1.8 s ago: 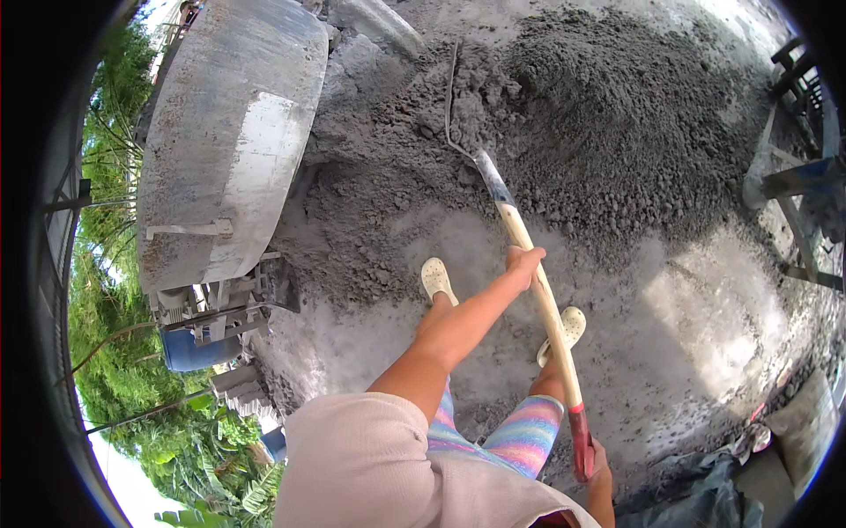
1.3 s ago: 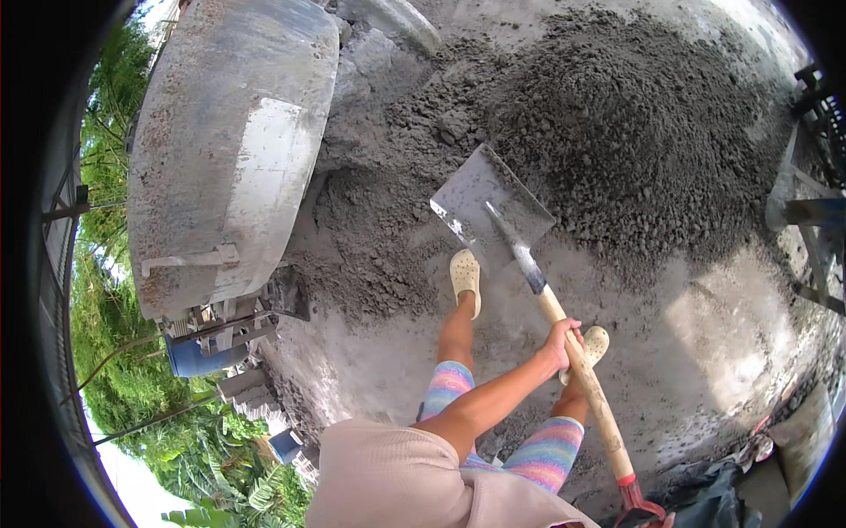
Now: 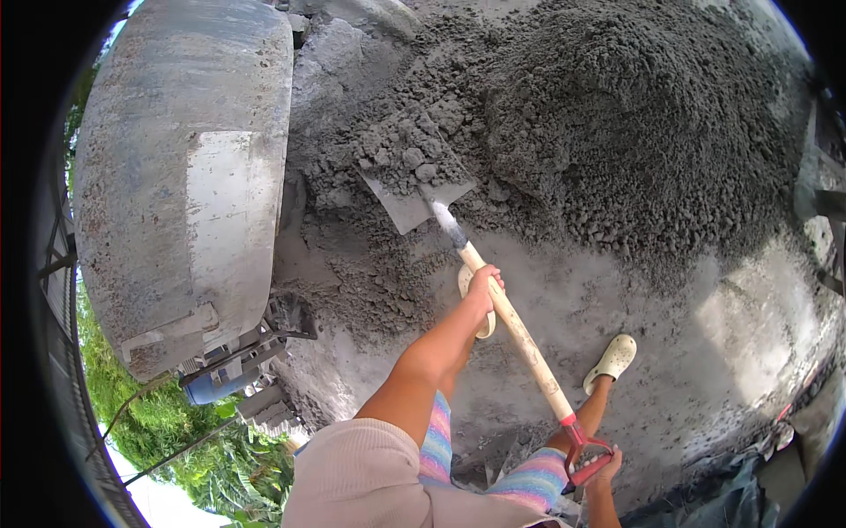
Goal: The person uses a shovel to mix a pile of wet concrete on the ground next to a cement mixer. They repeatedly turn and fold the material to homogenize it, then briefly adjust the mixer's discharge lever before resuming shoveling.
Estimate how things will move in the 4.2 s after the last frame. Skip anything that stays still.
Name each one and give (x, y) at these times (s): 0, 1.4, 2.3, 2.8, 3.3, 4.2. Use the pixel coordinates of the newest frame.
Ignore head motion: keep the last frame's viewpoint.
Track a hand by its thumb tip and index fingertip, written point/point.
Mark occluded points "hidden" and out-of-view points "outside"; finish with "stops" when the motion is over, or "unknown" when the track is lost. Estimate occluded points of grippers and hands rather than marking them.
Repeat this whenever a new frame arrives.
wooden shovel with red handle: (498, 300) (459, 247) (572, 337) (669, 284) (579, 383) (434, 261)
left hand: (495, 265)/(493, 271) (442, 219)/(443, 228) (589, 337)/(584, 338) (703, 323)/(684, 306) (595, 364)/(590, 373) (408, 229)/(420, 238)
right hand: (620, 442)/(604, 451) (643, 328)/(630, 339) (651, 499)/(636, 499) (644, 479)/(632, 491) outside (590, 340)/(576, 347)

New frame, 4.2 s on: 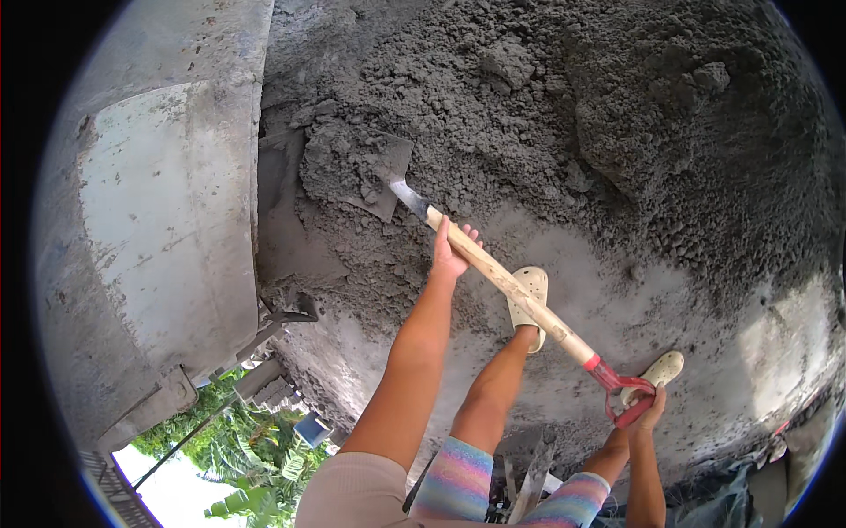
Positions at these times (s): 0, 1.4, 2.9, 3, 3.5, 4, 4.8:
wooden shovel with red handle: (489, 268) (694, 456) (531, 371) (566, 377) (706, 396) (772, 383) (434, 337)
left hand: (450, 218)/(463, 228) (707, 444)/(700, 445) (511, 325)/(509, 332) (556, 341)/(554, 347) (734, 420)/(726, 419) (792, 445)/(789, 430) (411, 270)/(409, 281)
right hand: (665, 382)/(648, 387) outside (670, 462)/(658, 468) (685, 478)/(671, 483) (678, 519)/(668, 524) (717, 500)/(704, 508) (653, 480)/(634, 485)

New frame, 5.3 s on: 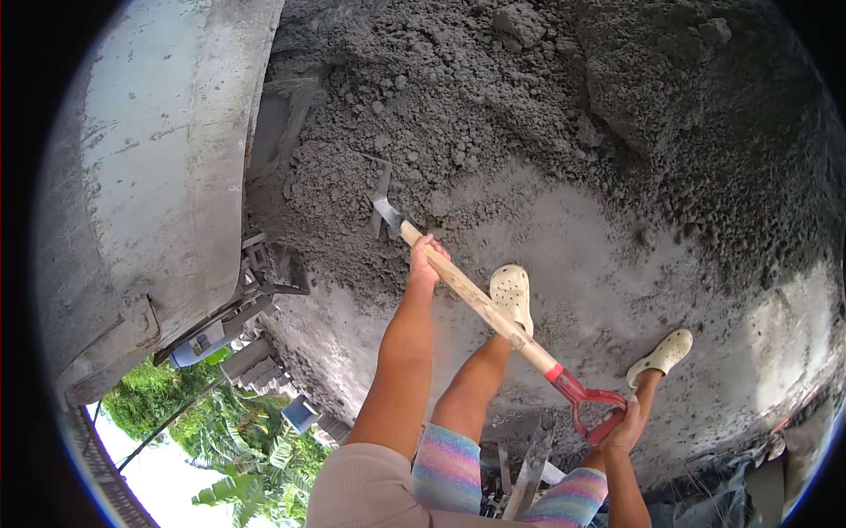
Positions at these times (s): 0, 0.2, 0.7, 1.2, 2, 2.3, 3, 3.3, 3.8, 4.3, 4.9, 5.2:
wooden shovel with red handle: (469, 290) (491, 312) (639, 405) (762, 342) (710, 463) (564, 312) (490, 254) (553, 314) (663, 390) (794, 347) (639, 456) (394, 266)
left hand: (425, 234)/(427, 245) (465, 262)/(464, 271) (622, 349)/(617, 353) (777, 296)/(762, 291) (714, 421)/(709, 428) (530, 230)/(528, 246) (448, 203)/(448, 214) (535, 269)/(531, 277) (674, 352)/(668, 354) (816, 403)/(811, 377) (635, 398)/(627, 409) (364, 206)/(385, 213)
right hand: (637, 399)/(625, 403) (643, 444)/(628, 445) (677, 515)/(665, 517) (686, 477)/(678, 485) unknown

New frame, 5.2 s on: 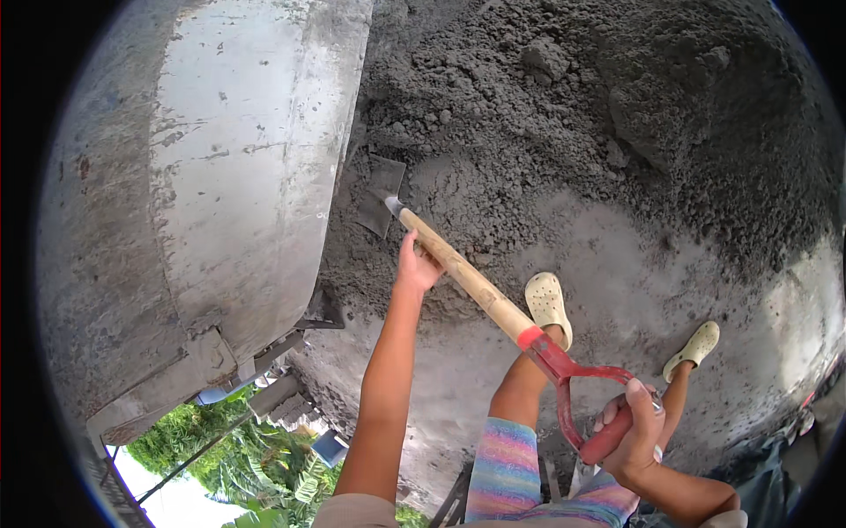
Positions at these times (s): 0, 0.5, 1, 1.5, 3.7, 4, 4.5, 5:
wooden shovel with red handle: (476, 285) (472, 282) (516, 340) (655, 383) hidden hidden hidden hidden
left hand: (420, 238)/(437, 244) (439, 239)/(452, 256) (480, 269)/(481, 283) (634, 327)/(630, 338) (492, 469)/(501, 479) (586, 419)/(584, 416) (642, 385)/(644, 391) (620, 402)/(626, 403)
right hand: (652, 391)/(640, 397) (615, 368)/(605, 378) (632, 479)/(631, 476) (734, 499)/(725, 493) unknown

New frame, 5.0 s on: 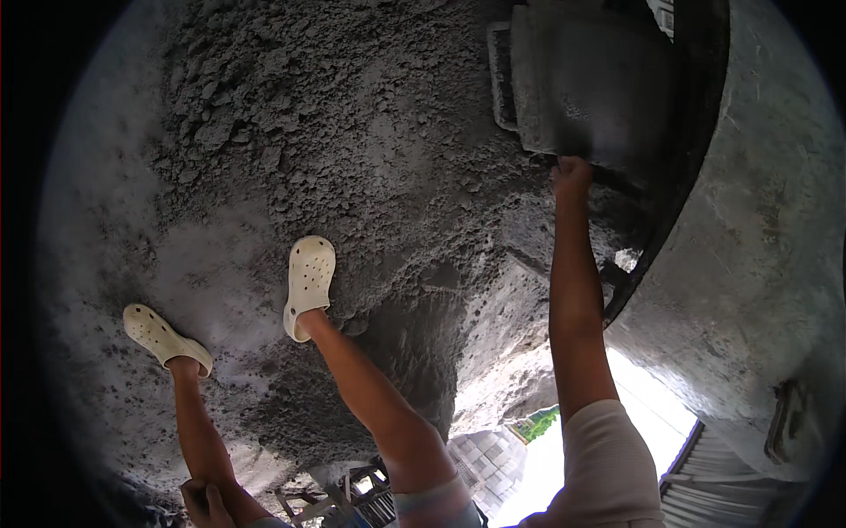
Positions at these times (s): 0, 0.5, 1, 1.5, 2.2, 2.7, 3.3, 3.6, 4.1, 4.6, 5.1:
metal mixer discharge door with handle: (582, 84) (582, 84) (582, 84) (587, 80) (548, 117) (521, 125) (529, 125) (583, 209) (587, 226) (583, 258) (578, 285)
metal mixer latch lever: (800, 425) (800, 425) (800, 425) (800, 425) (800, 425) (800, 425) (800, 425) (800, 425) (800, 425) (807, 359) (728, 369)
left hand: (214, 488)/(207, 486) (216, 488)/(207, 487) (214, 486)/(208, 486) (211, 489)/(205, 489) (198, 483)/(194, 486) (326, 165)/(316, 150) (425, 16)/(462, 61) outside/(561, 78) (542, 403)/(456, 309) unknown
right hand: (560, 151)/(561, 150) (527, 204)/(525, 214) (523, 170)/(521, 179) (560, 137)/(566, 137) (575, 229)/(563, 197) (569, 234)/(561, 200) (494, 237)/(486, 191) (537, 309)/(535, 264) (542, 300)/(533, 261) (538, 272)/(508, 236) (529, 273)/(502, 237)

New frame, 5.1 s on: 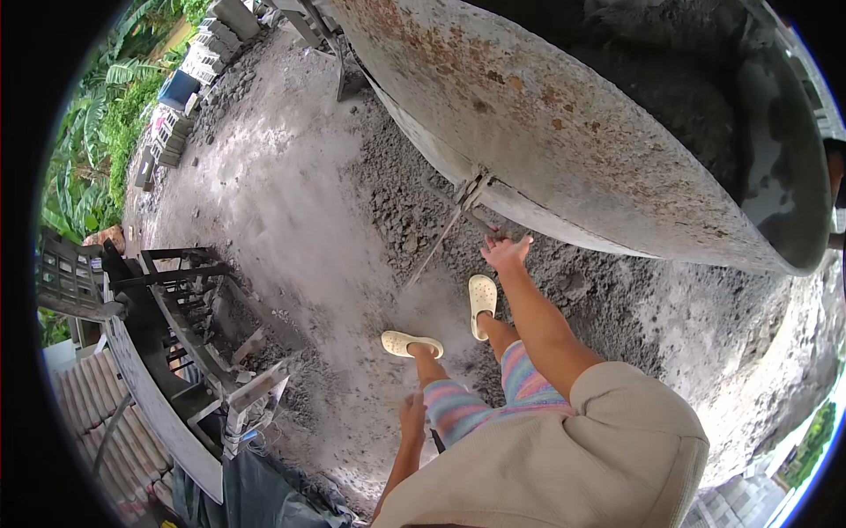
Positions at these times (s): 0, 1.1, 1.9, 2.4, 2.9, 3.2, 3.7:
metal mixer discharge door with handle: (481, 222) (479, 227) (454, 199) (450, 199) (475, 223) stops
left hand: (417, 394)/(413, 391) (429, 268)/(431, 270) (431, 178)/(444, 191) (425, 177)/(442, 192) (309, 270)/(309, 267) (316, 247)/(318, 238) (499, 506)/(514, 497)
right hand: (532, 237)/(496, 226) (517, 237)/(501, 233) (479, 272)/(454, 262) (475, 270)/(462, 248) (498, 315)/(497, 320) (486, 336)/(493, 340) (464, 473)/(474, 459)

